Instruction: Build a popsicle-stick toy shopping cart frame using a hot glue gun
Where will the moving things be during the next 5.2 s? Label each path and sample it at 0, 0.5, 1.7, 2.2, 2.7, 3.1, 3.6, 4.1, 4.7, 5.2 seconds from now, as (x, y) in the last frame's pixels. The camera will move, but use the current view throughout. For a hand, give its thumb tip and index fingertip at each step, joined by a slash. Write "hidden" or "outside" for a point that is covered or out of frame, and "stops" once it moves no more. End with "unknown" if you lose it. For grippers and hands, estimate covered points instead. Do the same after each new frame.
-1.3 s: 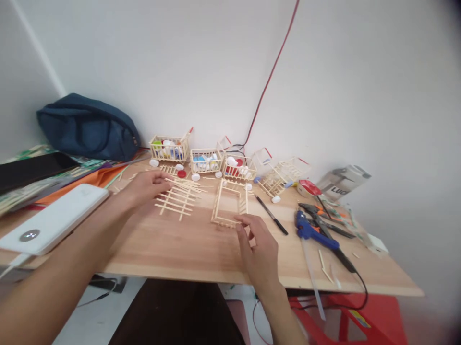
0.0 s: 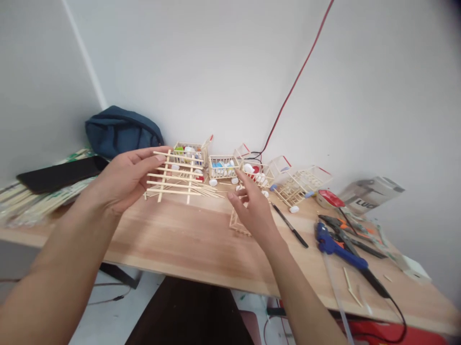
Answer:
flat wooden stick lattice panel: (176, 176) (163, 177) (134, 185) (127, 175) (199, 184) (257, 204) (258, 206) (254, 207) stops
left hand: (169, 158)/(173, 150) (157, 163)/(168, 156) (127, 171)/(140, 166) (116, 164)/(119, 155) (213, 180)/(207, 169) (234, 188)/(231, 177) (246, 199)/(242, 196) (241, 200)/(238, 197) (239, 199)/(239, 196) (240, 201)/(241, 194)
right hand: (229, 196)/(230, 174) (215, 196)/(212, 203) (221, 174)/(220, 181) (206, 176)/(210, 171) (203, 202)/(198, 187) (266, 205)/(266, 200) (270, 206)/(267, 210) stops

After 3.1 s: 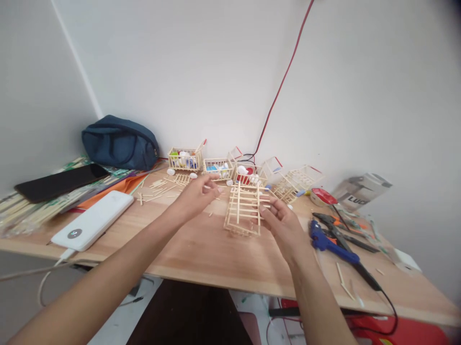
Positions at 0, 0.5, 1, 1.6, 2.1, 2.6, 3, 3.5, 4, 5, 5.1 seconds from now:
flat wooden stick lattice panel: (249, 204) (251, 205) (248, 206) (247, 206) (247, 204) (248, 205) (247, 205) (247, 208) (249, 203) (242, 206) (239, 208)
left hand: (226, 190)/(224, 179) (240, 200)/(235, 197) (235, 201)/(232, 198) (233, 200)/(233, 197) (234, 202)/(235, 195) (234, 201)/(235, 194) (230, 197)/(235, 194) (233, 210)/(236, 189) (235, 206)/(237, 190) (231, 210)/(230, 191) (228, 211)/(228, 193)
right hand: (257, 205)/(257, 200) (262, 206)/(260, 210) stops

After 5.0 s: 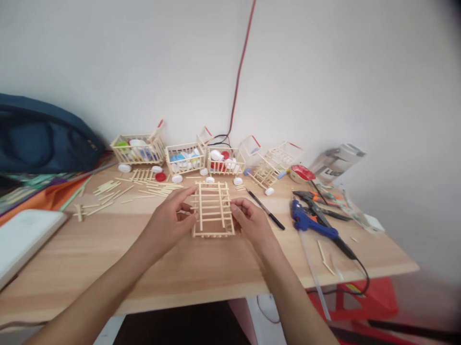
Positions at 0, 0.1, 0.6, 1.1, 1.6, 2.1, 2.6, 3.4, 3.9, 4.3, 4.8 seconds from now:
flat wooden stick lattice panel: (212, 206) (208, 209) (204, 212) (199, 213) (176, 209) (140, 231) (129, 231) (129, 231) (143, 234) (141, 234) (168, 207)
rectangular wooden stick basket frame: (213, 211) (213, 211) (213, 211) (213, 211) (205, 213) (207, 211) (204, 210) (202, 212) (198, 215) stops
left hand: (199, 212)/(198, 187) (195, 215)/(196, 190) (191, 221)/(193, 193) (189, 214)/(191, 193) (167, 203)/(169, 188) (137, 220)/(141, 210) (195, 207)/(188, 180) (185, 207)/(198, 186) (134, 245)/(155, 206) (137, 246)/(155, 207) (167, 220)/(178, 173)
right hand: (229, 204)/(228, 206) (227, 206)/(227, 209) (225, 218)/(225, 211) (220, 215)/(225, 214) (219, 208)/(223, 209) (222, 205)/(223, 205) (220, 203)/(220, 192) (220, 202)/(216, 201) (223, 197)/(226, 188) (222, 195)/(225, 188) (228, 191)/(221, 188)

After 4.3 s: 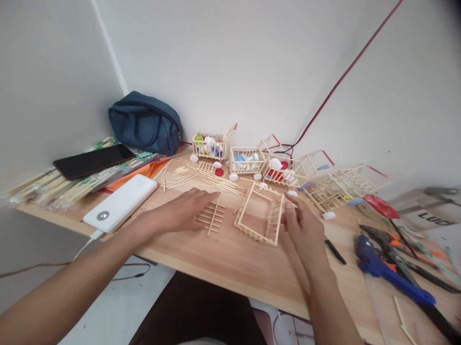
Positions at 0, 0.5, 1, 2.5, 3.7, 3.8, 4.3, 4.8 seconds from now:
flat wooden stick lattice panel: (210, 214) (251, 198) (268, 208) (261, 207) (263, 209) (263, 209) (273, 209) (277, 234)
left hand: (202, 223)/(220, 195) (240, 209)/(258, 171) (263, 220)/(284, 188) (239, 188)/(249, 182) (247, 192)/(249, 186) (248, 193)/(249, 187) (257, 190)/(256, 183) (286, 238)/(275, 222)
right hand: (288, 202)/(285, 196) (297, 201)/(282, 195) (293, 204)/(279, 196) (290, 203)/(281, 193) (290, 203)/(281, 212) (287, 202)/(283, 214) (297, 198)/(293, 210) (298, 215)/(294, 233)

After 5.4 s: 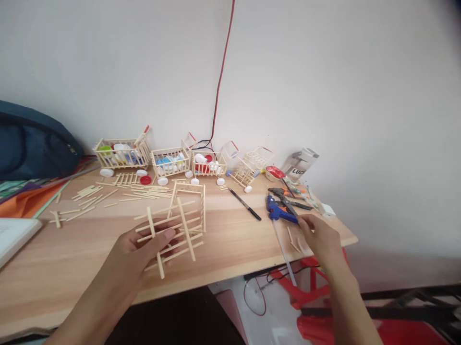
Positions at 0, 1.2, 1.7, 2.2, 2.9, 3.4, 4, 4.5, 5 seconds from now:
flat wooden stick lattice panel: (171, 236) (198, 238) (193, 229) (203, 251) (203, 272) (200, 274) (192, 283) stops
black cutting pliers: (287, 199) (289, 202) (331, 192) (308, 223) (243, 311) (240, 312) (241, 307) (243, 302) (247, 297)
left hand: (179, 230)/(173, 224) (205, 230)/(202, 227) (200, 222)/(199, 217) (209, 245)/(207, 237) (213, 267)/(211, 252) (211, 272)/(209, 257) (207, 282)/(207, 272) (207, 286)/(210, 279) (210, 293)/(210, 282)
right hand: (301, 219)/(296, 219) (297, 214)/(294, 206) (324, 203)/(321, 196) unknown

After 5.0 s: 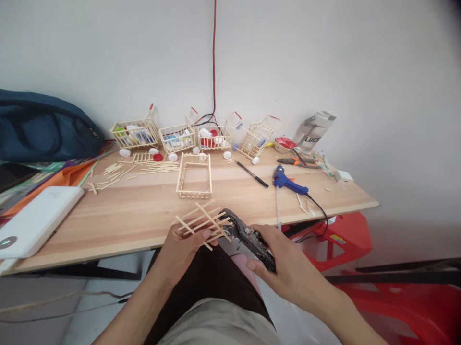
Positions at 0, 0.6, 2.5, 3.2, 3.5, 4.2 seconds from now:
flat wooden stick lattice panel: (202, 226) (210, 229) (231, 232) (234, 235) (236, 237) (226, 229)
black cutting pliers: (249, 239) (255, 239) hidden (272, 247) (276, 251) (284, 253)
left hand: (215, 231)/(216, 226) (221, 231)/(219, 224) (241, 231)/(238, 225) (246, 235)/(242, 229) (249, 237)/(243, 229) (239, 231)/(234, 225)
right hand: (248, 260)/(247, 232) (255, 257)/(255, 246) unknown

